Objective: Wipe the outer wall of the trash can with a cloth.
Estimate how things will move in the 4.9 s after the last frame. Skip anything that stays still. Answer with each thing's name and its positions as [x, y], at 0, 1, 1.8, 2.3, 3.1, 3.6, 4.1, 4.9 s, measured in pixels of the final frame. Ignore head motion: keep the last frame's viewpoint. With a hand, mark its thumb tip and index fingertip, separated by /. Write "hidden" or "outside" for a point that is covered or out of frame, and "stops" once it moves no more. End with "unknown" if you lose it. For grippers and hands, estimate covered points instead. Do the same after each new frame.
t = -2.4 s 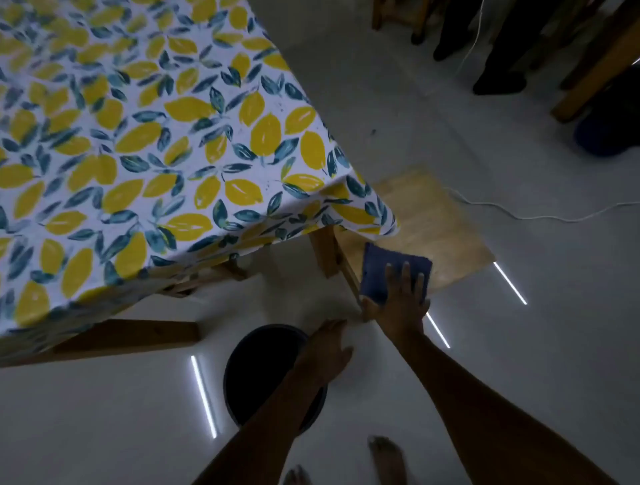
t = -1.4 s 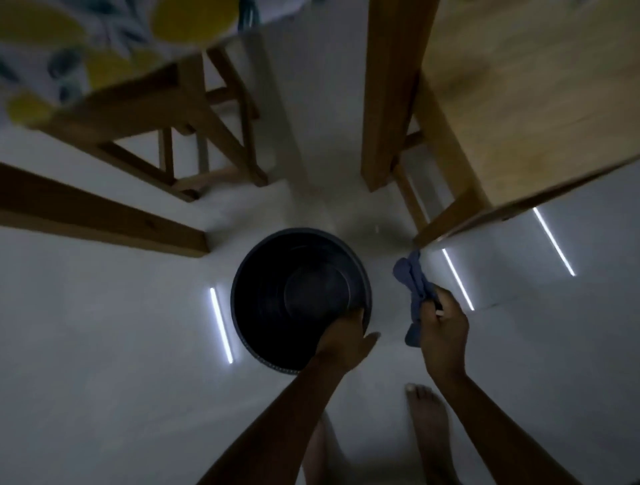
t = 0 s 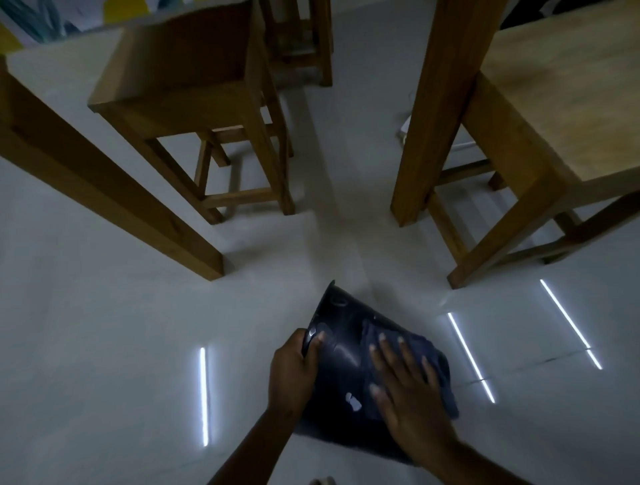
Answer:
blue cloth: [408, 368] [381, 355] [402, 364] [389, 357] [394, 356] [392, 333] [383, 309] [385, 327]
black plastic trash can: [365, 378] [372, 383] [381, 361] [376, 364] [373, 363] [370, 364] [371, 357] [365, 363]
left hand: [318, 335]/[318, 345] [330, 319]/[326, 333] [335, 311]/[332, 325] [333, 312]/[332, 327] [331, 308]/[326, 326] [332, 304]/[327, 321] [326, 315]/[325, 328] [328, 302]/[328, 313]
right hand: [372, 379]/[371, 342] [354, 362]/[346, 329] [369, 374]/[365, 337] [358, 354]/[354, 318] [361, 356]/[356, 322] [371, 327]/[367, 301] [375, 309]/[384, 282] [371, 324]/[369, 297]

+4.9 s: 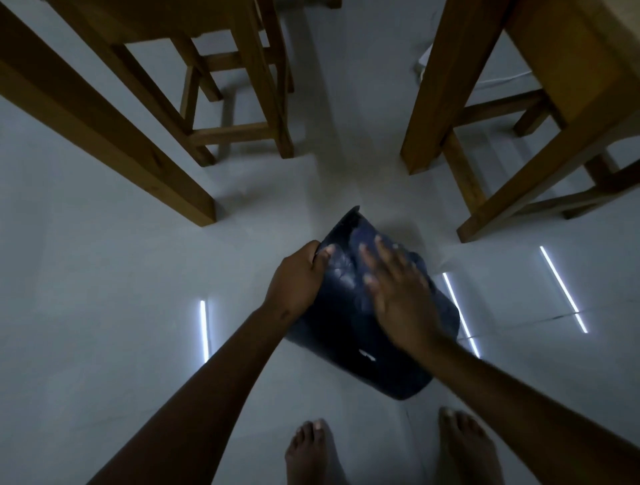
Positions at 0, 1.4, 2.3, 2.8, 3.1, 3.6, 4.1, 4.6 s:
blue cloth: [390, 275] [387, 269] [384, 276] [389, 281] [389, 266] [388, 273] [388, 280] [382, 287]
black plastic trash can: [368, 308] [359, 313] [355, 322] [355, 320] [358, 312] stops
left hand: [328, 245]/[327, 258] [318, 243]/[315, 265] [316, 245]/[311, 269] [315, 242]/[311, 266] [317, 256]/[318, 272] [322, 244]/[326, 260] [320, 243]/[320, 261] [322, 245]/[320, 264]
right hand: [375, 271]/[374, 242] [387, 267]/[387, 243] [383, 276]/[391, 256] [368, 297]/[371, 265] [372, 263]/[389, 231] [355, 285]/[355, 250] [353, 299]/[371, 256] [339, 317]/[352, 272]

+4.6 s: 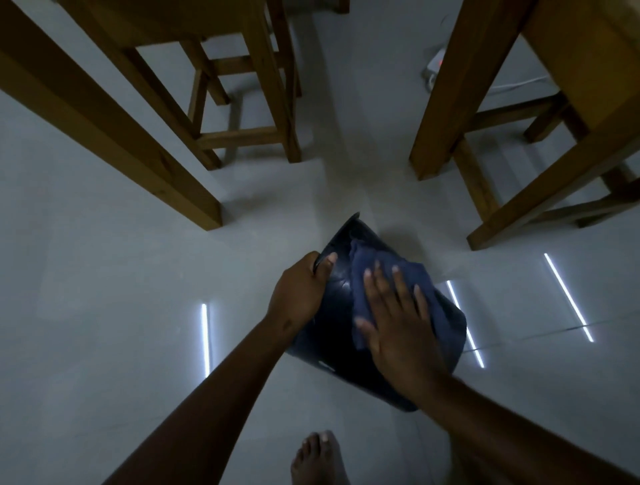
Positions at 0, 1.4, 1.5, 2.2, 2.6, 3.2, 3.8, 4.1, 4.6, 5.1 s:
blue cloth: [395, 295] [405, 272] [384, 303] [382, 263] [386, 275] [400, 315] [392, 306] [412, 283] [421, 276] [397, 261]
black plastic trash can: [372, 316] [379, 304] [376, 295] [368, 316] [370, 313] [371, 304] [369, 301] [382, 284] [380, 292] [380, 286]
left hand: [333, 252]/[330, 270] [333, 244]/[330, 260] [336, 242]/[332, 258] [328, 250]/[324, 269] [331, 247]/[326, 266] [340, 256]/[333, 259] [335, 257]/[330, 250] [334, 238]/[333, 238] [323, 252]/[326, 250] [327, 247]/[330, 246]
right hand: [351, 325]/[364, 279] [381, 286]/[381, 253] [360, 336]/[355, 295] [386, 270]/[383, 244] [374, 281]/[369, 250] [366, 347]/[358, 307] [373, 319]/[365, 281] [383, 300]/[383, 263] [387, 292]/[389, 258] [369, 276]/[378, 240]

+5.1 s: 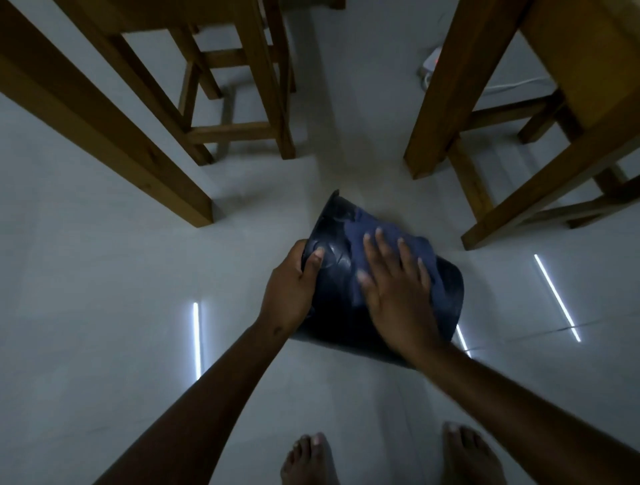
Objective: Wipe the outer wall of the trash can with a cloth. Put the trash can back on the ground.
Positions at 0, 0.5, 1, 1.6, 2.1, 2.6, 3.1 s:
blue cloth: [392, 260] [387, 247] [376, 238] [376, 307] [476, 283] [527, 276] outside
black plastic trash can: [374, 285] [371, 288] [371, 290] [378, 296] [329, 235] [343, 248] [387, 268]
left hand: [320, 245]/[323, 244] [317, 248]/[323, 248] [315, 249]/[322, 248] [318, 259]/[324, 266] [343, 313]/[356, 309] [415, 337]/[391, 296] [597, 111]/[535, 98]
right hand: [363, 275]/[372, 239] [372, 255]/[377, 227] [374, 238]/[376, 219] [380, 325]/[373, 304] [491, 276]/[464, 276] [562, 249]/[521, 242] outside

